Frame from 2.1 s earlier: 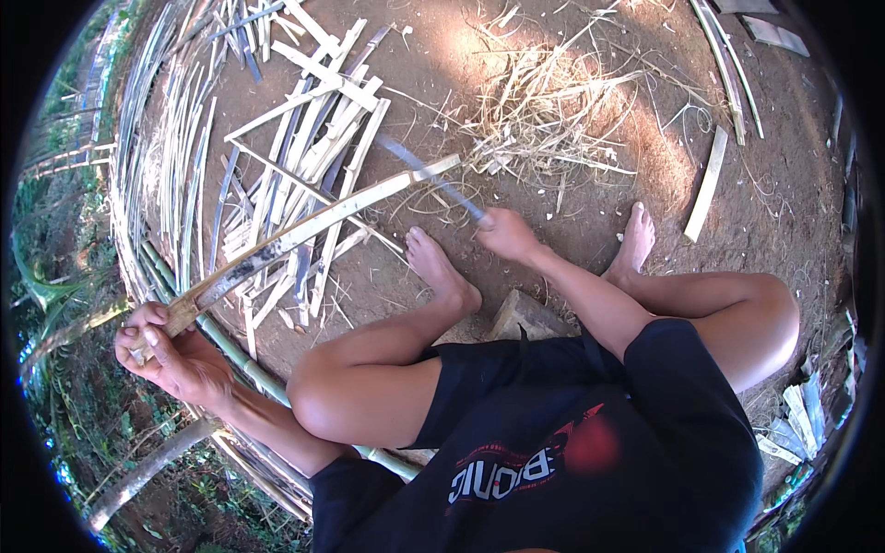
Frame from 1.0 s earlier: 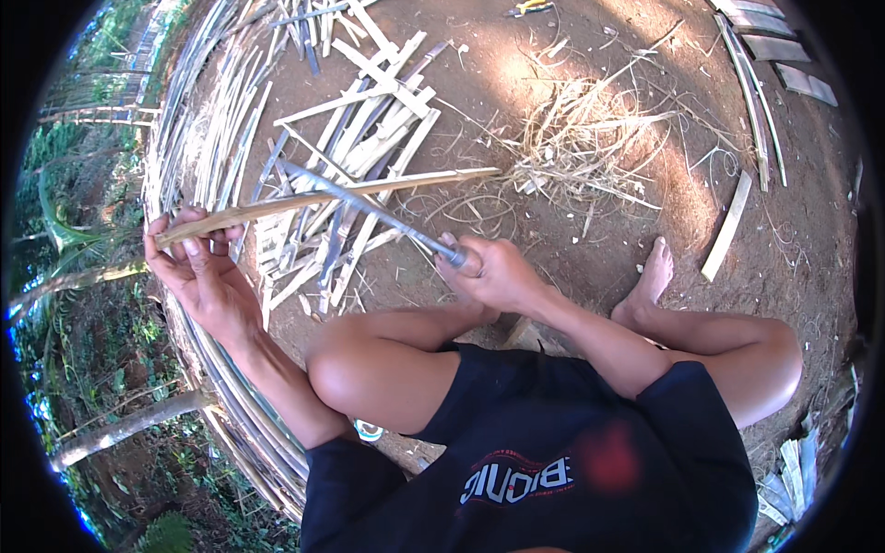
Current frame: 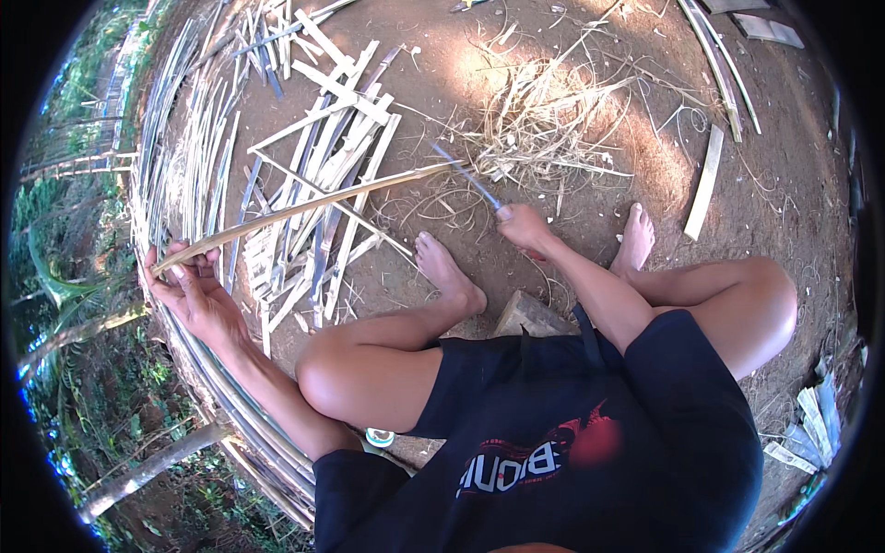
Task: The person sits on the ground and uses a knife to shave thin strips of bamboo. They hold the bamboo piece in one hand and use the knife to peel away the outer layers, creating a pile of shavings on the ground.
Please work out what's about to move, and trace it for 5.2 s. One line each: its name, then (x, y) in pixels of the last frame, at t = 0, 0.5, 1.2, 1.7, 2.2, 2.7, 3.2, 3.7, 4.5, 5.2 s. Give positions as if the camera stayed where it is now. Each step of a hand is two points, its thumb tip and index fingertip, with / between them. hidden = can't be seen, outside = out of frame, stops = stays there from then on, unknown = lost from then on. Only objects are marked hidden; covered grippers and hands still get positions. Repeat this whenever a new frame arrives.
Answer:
long bamboo strip with a dark side: (307, 206) (315, 195) (275, 195) (298, 176) (315, 176) (306, 185) (292, 182) (297, 187) (317, 186) (317, 180)
large knife with a reddish handle: (485, 194) (401, 210) (445, 162) (416, 172) (458, 184) (371, 232) (404, 213) (410, 175) (388, 214) (470, 171)
left hand: (176, 260)/(152, 243) (172, 252)/(165, 255) (169, 239)/(159, 237) (193, 229)/(186, 219) (186, 240)/(178, 228) (204, 248)/(194, 229) (171, 246)/(166, 230) (208, 254)/(191, 233) (186, 263)/(177, 243) (177, 265)/(172, 241)
right hand: (517, 217)/(517, 218) (462, 231)/(461, 229) (480, 212)/(486, 213) (446, 225)/(456, 222) (488, 220)/(491, 219) (443, 253)/(449, 246) (468, 252)/(472, 236) (449, 238)/(455, 234) (458, 222)/(463, 219) (496, 210)/(502, 208)

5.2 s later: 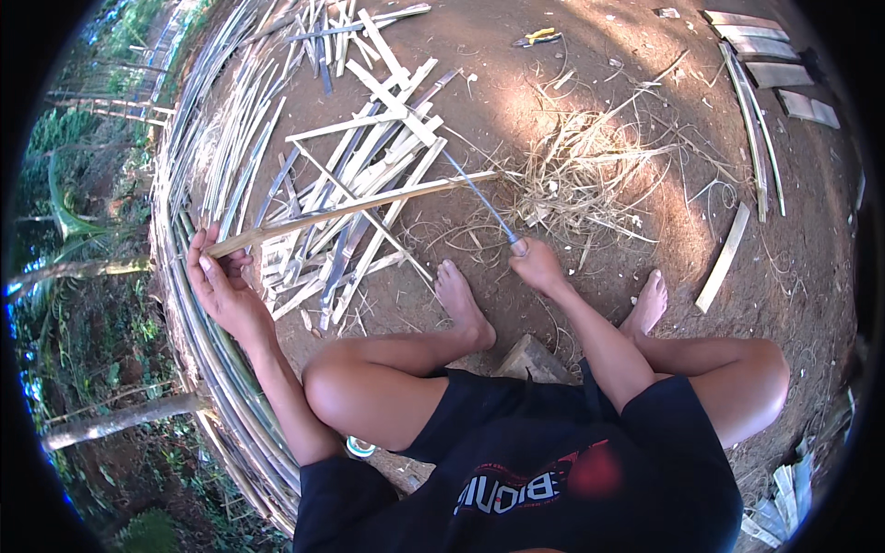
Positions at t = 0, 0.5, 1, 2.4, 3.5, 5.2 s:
large knife with a reddish handle: (496, 216) (500, 235) (492, 234) (435, 215) (476, 219) (465, 215)
left hand: (204, 263)/(202, 238) (204, 266)/(199, 241) (207, 261)/(202, 234) (214, 245)/(209, 223) (228, 262)/(220, 239) (232, 249)/(214, 226)
right hand: (515, 257)/(521, 256) (528, 269)/(533, 261) (517, 273)/(523, 268) (465, 264)/(475, 253) (493, 256)/(495, 251) (489, 245)/(490, 242)

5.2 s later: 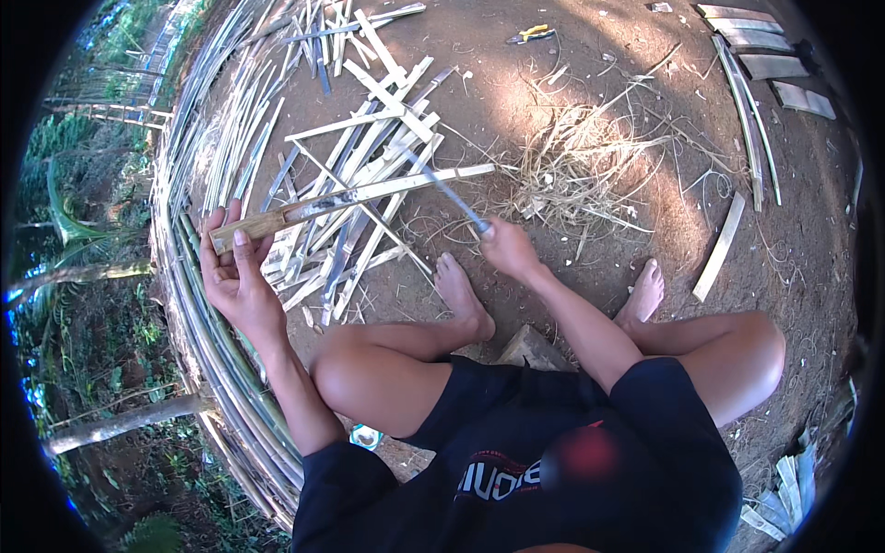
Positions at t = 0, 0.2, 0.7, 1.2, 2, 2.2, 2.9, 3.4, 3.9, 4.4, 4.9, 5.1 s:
long bamboo strip with a dark side: (357, 195) (360, 196) (365, 199) (344, 213) (344, 216) (343, 218) (345, 213) (345, 220) (347, 224) (349, 221) (295, 219) (308, 165)
large knife with a reddish handle: (463, 206) (450, 211) (489, 208) (501, 221) (460, 218) (418, 229) (510, 213) (474, 212) (421, 234) (520, 221) stops
left hand: (238, 236)/(220, 215) (237, 233)/(221, 212) (233, 234)/(215, 212) (207, 267)/(188, 253) (206, 275)/(197, 262) (208, 278)/(200, 266) (211, 272)/(201, 260) (209, 286)/(206, 265) (207, 298)/(208, 281) (203, 289)/(205, 271) (95, 205)/(97, 186) (121, 95)/(149, 57)
right hand: (487, 235)/(488, 232) (493, 231)/(495, 227) (512, 230)/(514, 225) (514, 247)/(517, 243) (484, 247)/(486, 243) (463, 256)/(464, 250) (519, 236)/(522, 234) (489, 246)/(495, 243) (474, 252)/(476, 248) (527, 248)/(533, 247) (448, 260)/(446, 216) (447, 265)/(450, 253)

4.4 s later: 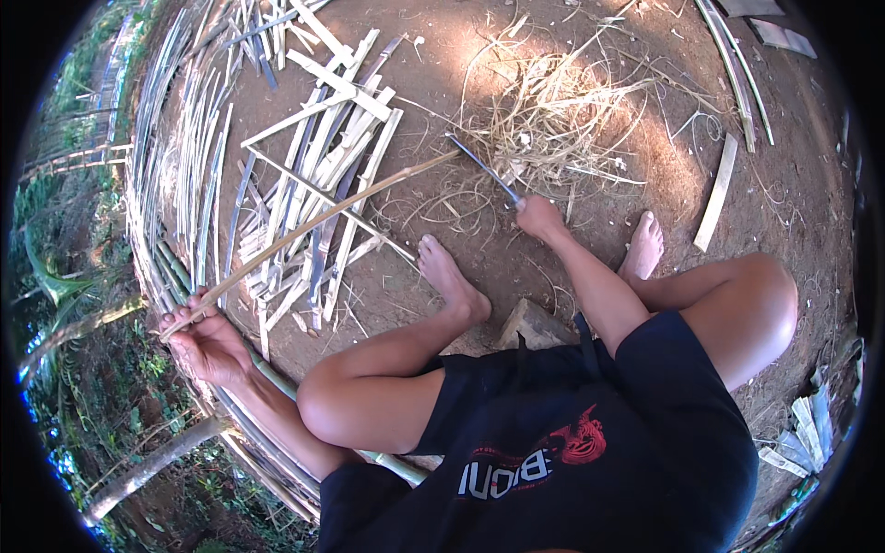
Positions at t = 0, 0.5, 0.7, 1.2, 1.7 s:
long bamboo strip with a dark side: (310, 225) (246, 243) (244, 180) (482, 139) (392, 174)
left hand: (174, 339)/(171, 319) (47, 295)/(41, 278) (39, 172)/(58, 118) (478, 250)/(474, 245) (325, 263)/(330, 254)
right hand: (513, 212)/(519, 209) (429, 243)/(419, 195) (428, 251)/(430, 236) (467, 186)/(461, 197) (517, 221)/(526, 196)

